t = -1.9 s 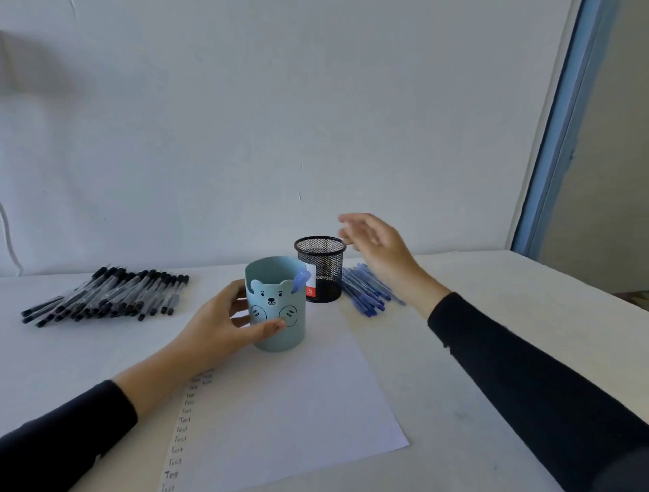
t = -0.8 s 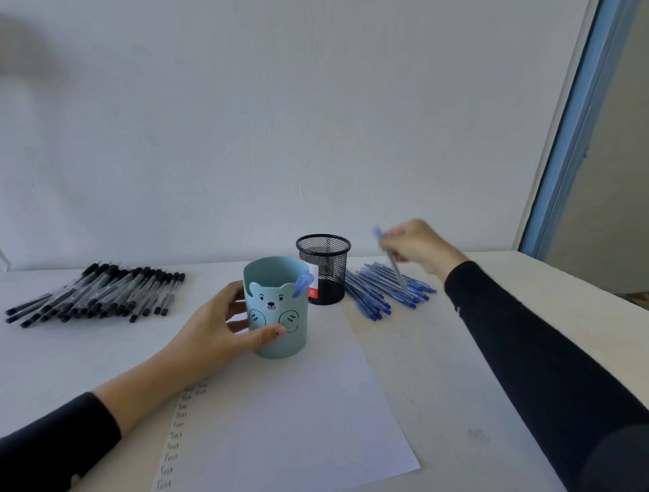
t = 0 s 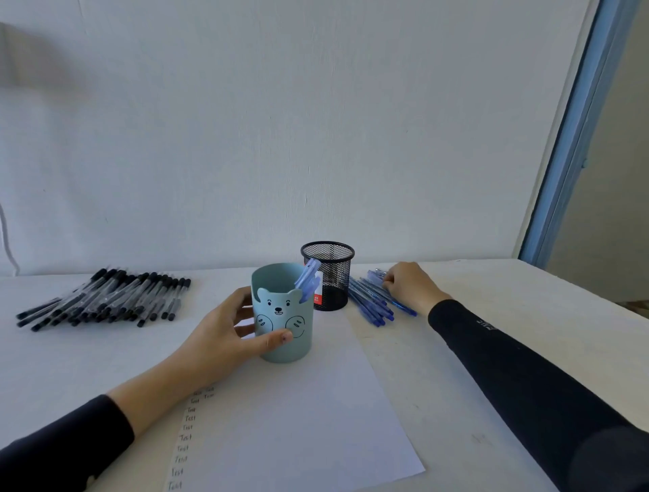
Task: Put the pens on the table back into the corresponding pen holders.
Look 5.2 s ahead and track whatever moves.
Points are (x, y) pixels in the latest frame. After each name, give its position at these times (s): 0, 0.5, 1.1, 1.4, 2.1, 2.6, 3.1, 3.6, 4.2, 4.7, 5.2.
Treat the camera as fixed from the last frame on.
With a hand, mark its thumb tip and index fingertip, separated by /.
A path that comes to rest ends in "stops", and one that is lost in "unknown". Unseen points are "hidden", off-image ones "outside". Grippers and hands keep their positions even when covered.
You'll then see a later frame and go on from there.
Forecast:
light blue capped pen: hidden (322, 222) (256, 279) stops
bunch of blue pens: (376, 299) (376, 299) (376, 299) (388, 300) (397, 303) (409, 288) (353, 253) (353, 212) (287, 253) (284, 270) (283, 273)
blue pen: hidden hidden hidden hidden hidden hidden hidden hidden (305, 198) (314, 219) (334, 172)
blue pen: hidden hidden hidden hidden hidden hidden hidden hidden hidden (329, 320) (314, 342)
right hand: (390, 283)/(397, 292) (324, 216)/(329, 206) (367, 270)/(398, 272) (362, 302)/(379, 295) (380, 312)/(397, 302) (389, 291)/(402, 293) (352, 266)/(351, 250) (361, 233)/(352, 224) (307, 231)/(279, 243) (312, 254)/(275, 252) (325, 176)/(316, 187)

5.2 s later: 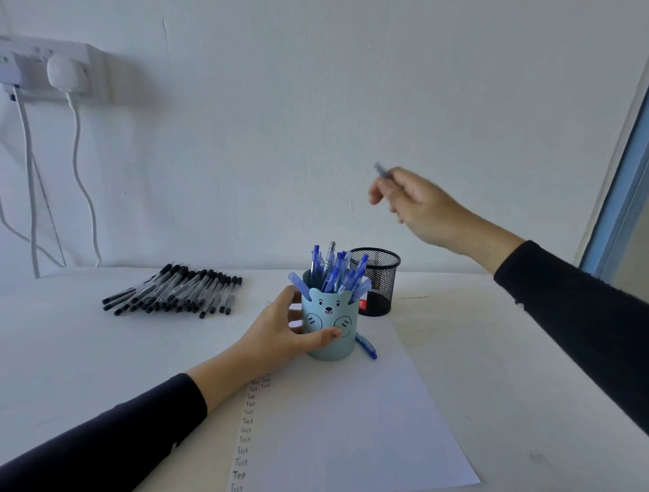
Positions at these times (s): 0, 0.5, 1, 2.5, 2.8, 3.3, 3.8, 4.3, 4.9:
teal bear pen holder: (330, 317) (330, 316) (331, 316) (330, 316) (331, 316) (331, 316) (338, 312) (372, 287) (363, 280)
black mesh pen holder: (377, 281) (377, 281) (377, 281) (377, 281) (377, 281) (377, 281) (392, 266) (478, 245) (241, 333)
bunch of blue pens: (336, 276) (336, 276) (336, 276) (336, 276) (336, 276) (336, 276) (342, 269) (375, 250) (374, 250)
blue pen: (389, 181) (368, 224) (350, 263) hidden hidden hidden hidden hidden hidden
blue pen: (364, 344) (364, 344) (364, 344) (367, 328) (396, 236) (351, 273) hidden hidden hidden
left hand: (341, 333)/(325, 285) (341, 332)/(324, 284) (342, 332)/(325, 284) (339, 332)/(322, 281) (341, 331)/(323, 284) (340, 333)/(323, 283) (345, 324)/(329, 278) (377, 294)/(352, 263) (128, 269)/(132, 273)
right hand: (380, 185)/(371, 195) (384, 209)/(366, 221) (317, 248)/(312, 247) (373, 332)/(382, 335) (427, 192)/(427, 197) (350, 238)/(338, 257) (383, 261)/(412, 242) (475, 229)/(505, 225) (250, 341)/(258, 283)

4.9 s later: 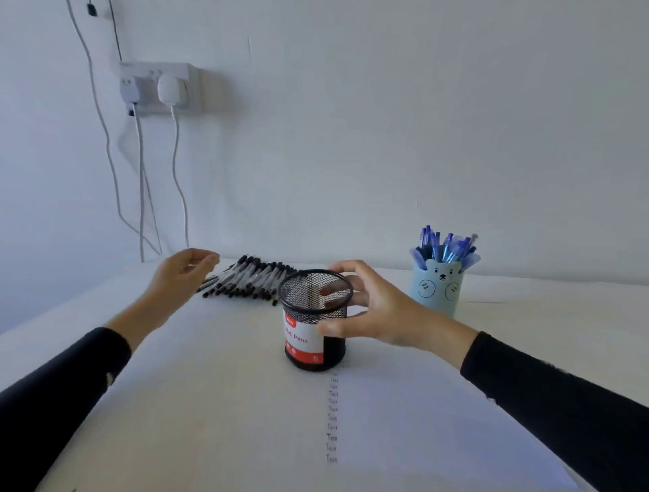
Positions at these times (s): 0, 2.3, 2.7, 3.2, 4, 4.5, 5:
black mesh pen holder: (315, 320) (299, 311) (289, 297) (295, 302) (310, 286) (316, 273) (313, 296)
bunch of black pens: (272, 281) (293, 266) (340, 174) (312, 262) (326, 254) (335, 240) (313, 262)
bunch of black pens: (225, 277) (225, 277) (225, 277) (225, 277) (215, 275) (216, 274) (222, 235)
left hand: (216, 257)/(218, 261) (301, 351)/(306, 307) (297, 334)/(294, 296) (308, 333)/(300, 297) (239, 265)/(210, 281) (238, 270)/(210, 265) (225, 244)/(219, 243)
right hand: (323, 328)/(329, 275) (297, 272)/(303, 270) (330, 156)/(320, 167) (289, 276)/(298, 255) (297, 296)/(300, 272) (311, 279)/(304, 258) (298, 321)/(311, 270)

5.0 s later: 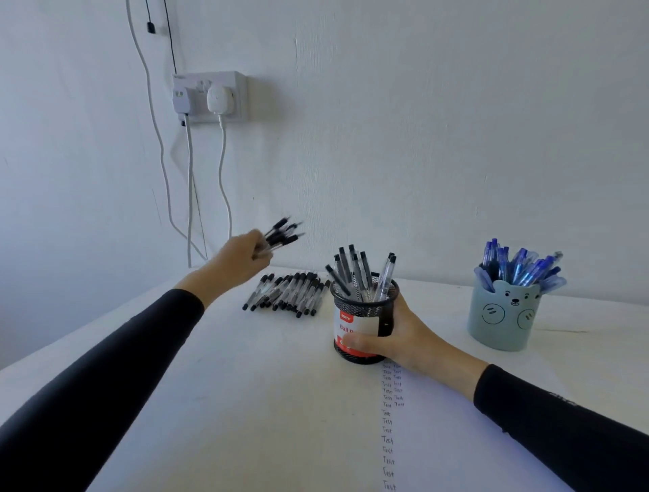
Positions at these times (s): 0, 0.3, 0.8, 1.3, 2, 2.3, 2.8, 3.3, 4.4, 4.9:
bunch of black pens: (266, 243) (336, 253) (355, 255) (360, 272) (361, 277) (359, 273) (359, 272) (361, 271) hidden hidden
bunch of black pens: (269, 292) (269, 292) (269, 292) (269, 292) (269, 292) (269, 292) (281, 292) (280, 274) (365, 236) (372, 264)
black pen: hidden hidden hidden hidden hidden hidden hidden hidden (370, 260) (294, 425)
black pen: hidden hidden hidden hidden hidden hidden hidden hidden (403, 296) (451, 354)
left hand: (269, 254)/(262, 253) (314, 247)/(326, 235) (357, 233)/(354, 245) (343, 229)/(377, 231) (404, 222)/(409, 220) (299, 264)/(274, 273) (313, 285)/(277, 281) (308, 287)/(280, 277) (352, 228)/(377, 219) (396, 258)/(403, 228)

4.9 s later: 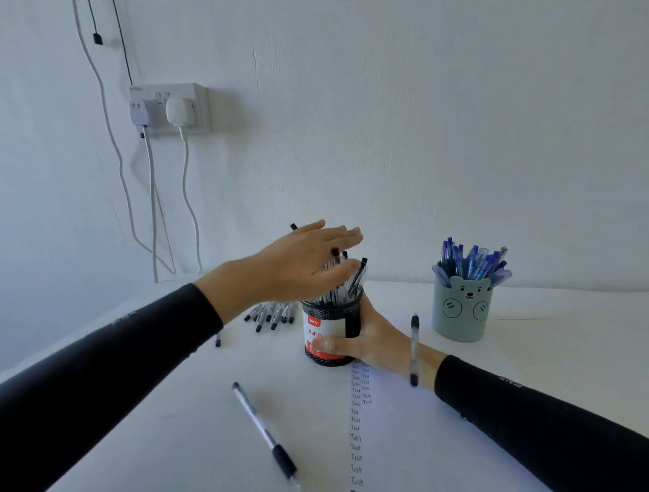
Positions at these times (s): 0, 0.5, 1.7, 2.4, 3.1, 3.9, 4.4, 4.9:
black mesh pen holder: (332, 326) (332, 328) (329, 332) (329, 332) (335, 329) (325, 336) (143, 310) (142, 315)
bunch of black pens: (330, 269) (319, 270) (323, 268) (323, 268) (343, 261) (327, 277) (141, 264) (149, 271)
bunch of black pens: (272, 314) (272, 314) (272, 314) (272, 314) (272, 314) (272, 314) (272, 314) (233, 317)
black pen: (266, 434) (266, 434) (301, 236) (303, 254) hidden hidden hidden hidden
black pen: (415, 350) hidden (417, 283) (347, 231) hidden hidden hidden hidden
left hand: (356, 262)/(363, 233) (274, 376)/(300, 340) (308, 237)/(295, 198) (326, 285)/(286, 225) (377, 275)/(308, 227) (318, 290)/(306, 237) (171, 305)/(172, 275) (174, 309)/(172, 285)
right hand: (312, 347)/(328, 288) (314, 344)/(315, 305) (446, 285)/(412, 282) (338, 211)/(347, 225) (324, 337)/(336, 295) (302, 345)/(325, 289) (332, 296)/(275, 281) (251, 303)/(206, 314)

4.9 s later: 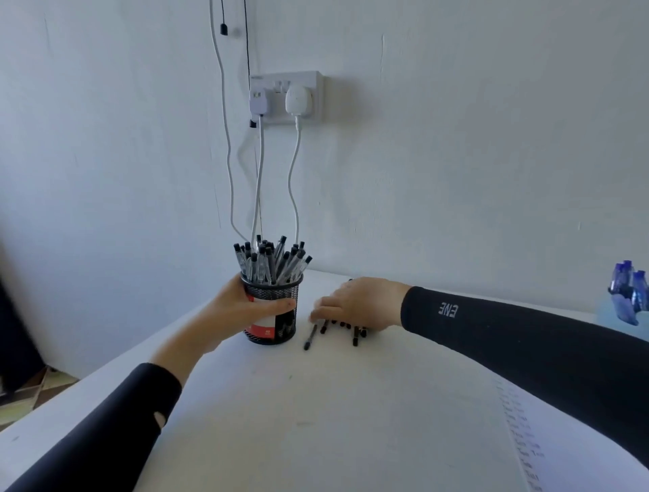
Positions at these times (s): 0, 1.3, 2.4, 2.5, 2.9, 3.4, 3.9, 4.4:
black mesh pen holder: (272, 308) (396, 352) (392, 351) (391, 351) (396, 350) (391, 347) (389, 347) (378, 346)
bunch of black pens: (271, 263) (385, 293) hidden hidden hidden hidden hidden hidden
bunch of black pens: (348, 320) (536, 246) (426, 260) (430, 267) (420, 262) (407, 272) (392, 269) (375, 271)
black pen: (312, 333) (312, 333) (312, 333) (312, 333) (312, 333) (312, 333) (312, 333) (429, 277)
left hand: (295, 305)/(291, 279) (423, 355)/(400, 296) (421, 298)/(370, 237) (421, 305)/(369, 235) (421, 312)/(368, 227) (408, 302)/(363, 236) (417, 306)/(361, 242) (388, 319)/(371, 261)
right hand: (356, 306)/(311, 311) (493, 212)/(492, 210) (381, 257)/(369, 248) (386, 264)/(376, 251) (437, 175)/(378, 195) (397, 232)/(392, 192) (417, 209)/(395, 199) (429, 259)/(432, 257)

